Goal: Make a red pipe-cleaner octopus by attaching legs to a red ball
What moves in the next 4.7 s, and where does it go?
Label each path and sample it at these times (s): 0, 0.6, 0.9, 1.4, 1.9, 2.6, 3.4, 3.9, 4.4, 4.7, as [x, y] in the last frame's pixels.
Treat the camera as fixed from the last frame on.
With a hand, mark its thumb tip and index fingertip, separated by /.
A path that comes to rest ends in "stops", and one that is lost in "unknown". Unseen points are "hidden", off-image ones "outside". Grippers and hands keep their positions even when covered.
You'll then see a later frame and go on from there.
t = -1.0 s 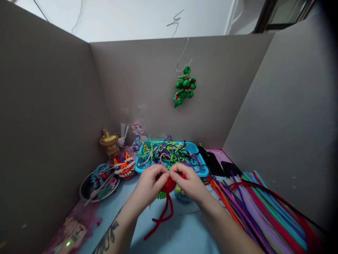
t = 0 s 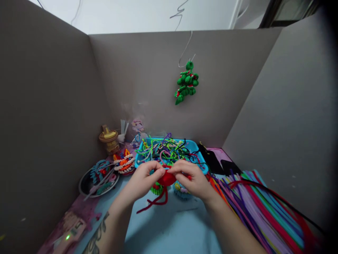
red pipe-cleaner ball with legs: [167, 179] [168, 176] [172, 181] [170, 182] [170, 175] [170, 172] [166, 160] [169, 167] [169, 175] [168, 180]
left hand: [165, 169]/[161, 178] [164, 167]/[164, 173] [172, 173]/[167, 181] [171, 172]/[167, 181] [164, 163]/[167, 167] [165, 164]/[168, 161] [170, 175]/[164, 151] [162, 164]/[167, 165] [164, 169]/[166, 166] [166, 172]/[162, 175]
right hand: [175, 173]/[168, 175] [177, 170]/[174, 169] [176, 171]/[175, 169] [174, 173]/[174, 171] [176, 168]/[176, 170] [178, 164]/[179, 172] [177, 165]/[176, 159] [180, 163]/[177, 164] [174, 170]/[176, 175] [171, 172]/[171, 173]

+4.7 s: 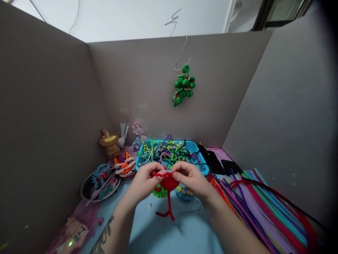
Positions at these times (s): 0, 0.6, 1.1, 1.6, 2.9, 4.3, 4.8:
left hand: [166, 174]/[163, 177] [170, 174]/[166, 181] [167, 176]/[165, 173] [168, 174]/[167, 174] [166, 173]/[166, 177] [164, 181]/[162, 175] [168, 171]/[163, 166]
right hand: [172, 174]/[172, 174] [170, 174]/[169, 172] [174, 176]/[170, 175] [175, 176]/[172, 175] [179, 178]/[181, 175] [185, 182]/[187, 178] [174, 173]/[177, 167]

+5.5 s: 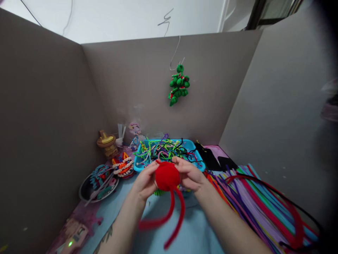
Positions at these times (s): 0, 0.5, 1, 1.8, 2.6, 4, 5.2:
red pipe-cleaner ball with legs: [167, 176] [172, 181] [173, 179] [170, 175] [169, 170] [166, 162] [169, 183]
left hand: [162, 165]/[162, 162] [169, 175]/[169, 180] [168, 173]/[168, 177] [168, 174]/[170, 177] [166, 172]/[169, 172] [163, 171]/[167, 172] [167, 174]/[167, 183]
right hand: [172, 168]/[174, 164] [175, 172]/[175, 171] [175, 172]/[174, 172] [175, 174]/[174, 173] [173, 167]/[174, 164] [171, 172]/[170, 172] [173, 176]/[171, 179]

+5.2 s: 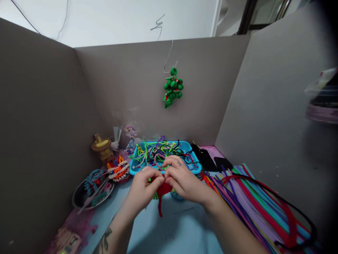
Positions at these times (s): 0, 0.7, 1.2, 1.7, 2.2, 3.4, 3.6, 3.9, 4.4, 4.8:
left hand: [162, 177]/[162, 186] [163, 175]/[163, 180] [158, 172]/[159, 173] [159, 175]/[160, 178] [161, 174]/[160, 176] [157, 180]/[160, 180] [159, 181]/[161, 182] [159, 181]/[161, 184] [159, 179]/[160, 184] [157, 179]/[156, 173]
right hand: [169, 179]/[166, 182] [167, 177]/[167, 181] [170, 170]/[173, 174] [168, 177]/[167, 180] [168, 172]/[171, 177] [169, 175]/[163, 180] [166, 175]/[167, 181] [163, 179]/[166, 184] [161, 178]/[166, 183] [163, 176]/[161, 175]

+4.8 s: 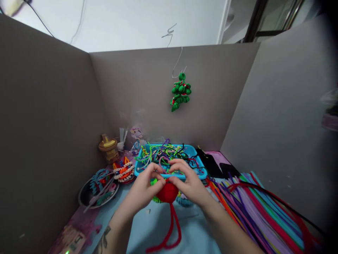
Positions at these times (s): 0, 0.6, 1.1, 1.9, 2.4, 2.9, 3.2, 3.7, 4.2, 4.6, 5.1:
red pipe-cleaner ball with legs: [167, 191] [167, 190] [168, 188] [164, 189] [162, 188] [163, 188] [162, 185] [169, 187] [170, 191] [173, 191] [174, 190]
left hand: [164, 182]/[163, 175] [162, 181]/[162, 182] [163, 181]/[166, 180] [164, 188]/[161, 177] [164, 188]/[164, 181] [166, 189]/[166, 180] [165, 185]/[164, 174] [162, 180]/[166, 181] [163, 184]/[167, 189] [163, 181]/[171, 180] [165, 182]/[169, 182]
right hand: [170, 179]/[168, 178] [167, 181]/[169, 186] [168, 179]/[169, 183] [168, 183]/[165, 187] [169, 178]/[168, 183] [167, 178]/[167, 182] [167, 176]/[166, 179] [169, 176]/[169, 182] [170, 184]/[170, 189] [172, 177]/[173, 180] [171, 178]/[173, 182]

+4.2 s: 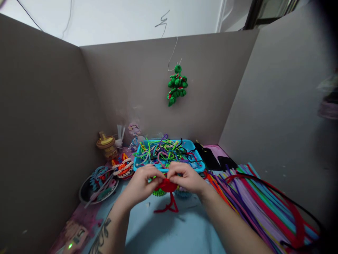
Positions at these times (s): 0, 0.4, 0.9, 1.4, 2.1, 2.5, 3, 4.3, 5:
left hand: [161, 179]/[164, 183] [160, 175]/[168, 175] [163, 176]/[167, 176] [168, 183]/[165, 180] [164, 176]/[168, 175] [168, 177]/[166, 174] [167, 187]/[164, 176] [162, 174]/[165, 176] [161, 172]/[161, 179]
right hand: [167, 178]/[168, 183] [169, 171]/[171, 174] [168, 172]/[170, 176] [170, 180]/[171, 185] [171, 170]/[172, 174] [172, 173]/[173, 178] [171, 176]/[173, 182] [172, 173]/[173, 179] [170, 173]/[172, 179]

